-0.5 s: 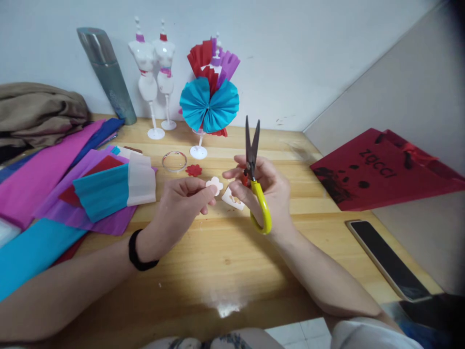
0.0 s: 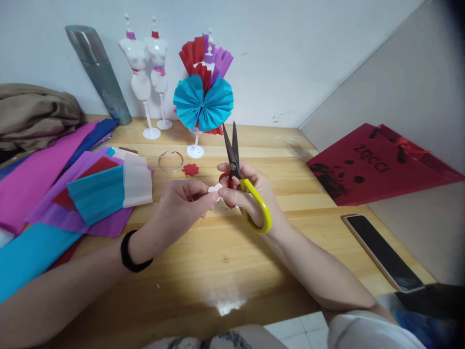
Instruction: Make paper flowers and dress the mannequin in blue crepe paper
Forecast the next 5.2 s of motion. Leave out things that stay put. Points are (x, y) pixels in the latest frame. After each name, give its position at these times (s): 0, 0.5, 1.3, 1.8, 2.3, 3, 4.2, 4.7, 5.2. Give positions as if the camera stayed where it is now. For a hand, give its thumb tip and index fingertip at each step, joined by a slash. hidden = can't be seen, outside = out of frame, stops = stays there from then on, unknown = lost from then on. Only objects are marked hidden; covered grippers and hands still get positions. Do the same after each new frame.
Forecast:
scissors with red and yellow handles: (238, 178) (241, 176) (241, 178) (241, 179) (240, 181) (240, 188) (216, 201) stops
small white paper flower: (216, 191) (216, 186) (214, 189) (213, 190) (212, 191) (208, 184) (202, 179) stops
left hand: (220, 196)/(215, 211) (223, 197)/(219, 208) (222, 196)/(217, 209) (222, 200)/(218, 209) (222, 198)/(214, 212) (213, 189)/(207, 198) (207, 182)/(201, 199) (207, 181)/(203, 196) (207, 178)/(202, 188)
right hand: (214, 192)/(219, 170) (218, 187)/(222, 169) (218, 188)/(223, 172) (215, 189)/(223, 173) (214, 193)/(223, 176) (240, 204)/(221, 195) (199, 214)/(201, 204) (199, 213)/(201, 204) (203, 212)/(195, 199)

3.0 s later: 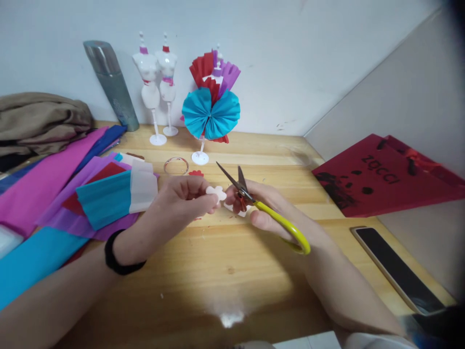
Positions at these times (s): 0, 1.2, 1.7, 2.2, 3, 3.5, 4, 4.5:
scissors with red and yellow handles: (249, 199) (223, 211) (223, 209) stops
small white paper flower: (217, 194) (210, 188) (209, 187) (209, 189) (213, 192) stops
left hand: (221, 199)/(215, 207) (215, 191)/(208, 208) (214, 190)/(210, 205) (215, 188)/(210, 197) (219, 196)/(212, 206) (222, 196)/(216, 207) stops
right hand: (250, 217)/(228, 205) (207, 223)/(207, 213) (207, 222)/(207, 213) (211, 222)/(202, 208) (218, 222)/(209, 215) (220, 223)/(210, 217) (222, 222)/(215, 217) (222, 222)/(211, 220)

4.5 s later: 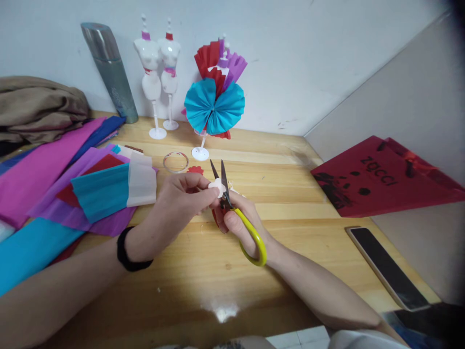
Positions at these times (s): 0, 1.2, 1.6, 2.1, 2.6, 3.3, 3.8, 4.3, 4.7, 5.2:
scissors with red and yellow handles: (228, 203) (230, 205) (230, 204) (229, 205) (228, 207) (228, 207) (216, 236) (209, 251) (202, 265) (202, 265)
small white paper flower: (217, 187) (218, 183) (217, 182) (212, 179) (209, 175) (208, 174) (199, 166) (219, 194) (226, 196) (228, 198)
left hand: (224, 190)/(219, 203) (217, 189)/(210, 197) (217, 187)/(209, 190) (213, 181)/(205, 185) (214, 177)/(204, 183) (212, 176)/(201, 182) (214, 169)/(201, 177) (223, 191)/(212, 199) (225, 189)/(218, 202) (225, 191)/(214, 205)
right hand: (224, 217)/(211, 215) (227, 212)/(219, 214) (225, 212)/(218, 215) (225, 211)/(217, 218) (222, 211)/(217, 221) (220, 211)/(214, 221) (206, 252)/(212, 241) unknown

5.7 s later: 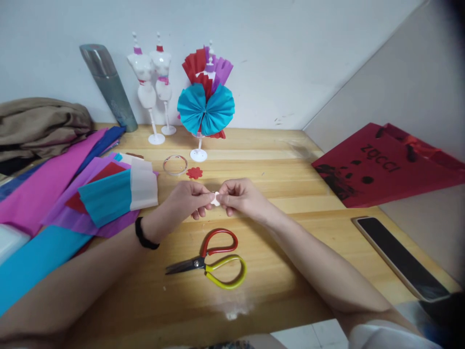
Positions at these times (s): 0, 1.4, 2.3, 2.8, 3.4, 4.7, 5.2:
scissors with red and yellow handles: (205, 263) (205, 263) (205, 263) (197, 264) (195, 265) (193, 265) (203, 263)
small white paper flower: (215, 200) (194, 174) stops
stack of blue, white and red crepe paper pieces: (116, 193) (116, 193) (116, 193) (116, 193) (116, 193) (109, 190) (98, 186)
left hand: (217, 196)/(211, 205) (184, 153)/(183, 165) (129, 99)/(107, 147) (109, 102)/(103, 145) (137, 134)/(136, 149) (101, 157)/(101, 162) (155, 181)/(165, 181)
right hand: (210, 199)/(221, 201) (196, 174)/(198, 174) (202, 175)/(214, 188) (197, 276)/(215, 275) (199, 288)/(206, 279) (197, 284)/(205, 281) (209, 201)/(205, 208)

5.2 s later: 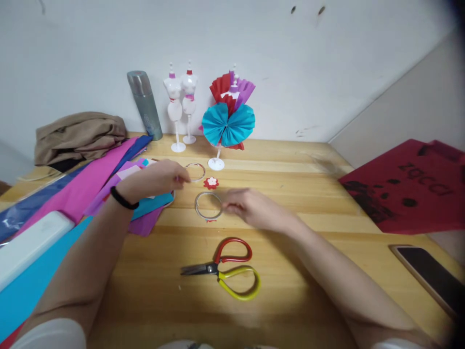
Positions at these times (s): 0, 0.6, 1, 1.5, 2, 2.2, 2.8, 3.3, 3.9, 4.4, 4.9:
thin roll of white tape: (209, 205) (207, 197) (211, 192) (215, 183) (209, 168) (212, 174) (213, 183) (213, 186) (210, 199) stops
left hand: (178, 185)/(186, 186) (198, 198)/(194, 203) (200, 196)/(194, 199) (213, 193)/(208, 199) (202, 180)/(198, 185) (203, 183)/(197, 188) (204, 191)/(200, 196) (204, 192)/(200, 198) (198, 200)/(199, 208) (198, 202)/(200, 209) (200, 204)/(202, 210)
right hand: (227, 208)/(222, 215) (237, 216)/(230, 224) (214, 201)/(220, 210) (225, 190)/(234, 203) (216, 201)/(215, 208) (240, 210)/(235, 220) (237, 218)/(236, 214) (236, 214)/(234, 214) (250, 186)/(248, 191) (251, 190)/(250, 193) (248, 196)/(262, 204)

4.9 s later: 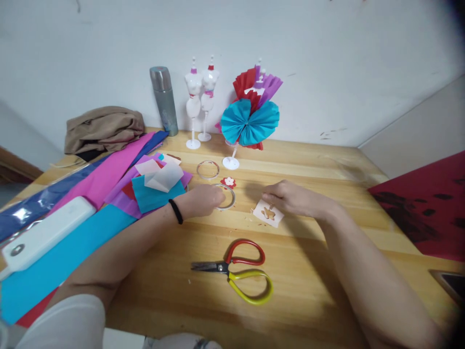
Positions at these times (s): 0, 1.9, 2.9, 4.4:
thin roll of white tape: (224, 198) (224, 197) (226, 201) (229, 210)
left hand: (212, 201)/(214, 207) (218, 199)/(215, 205) (212, 196)/(208, 200) (216, 217)/(210, 216)
right hand: (263, 197)/(279, 207) (237, 207)/(229, 207) (234, 211)/(241, 219) (241, 222)/(236, 216)

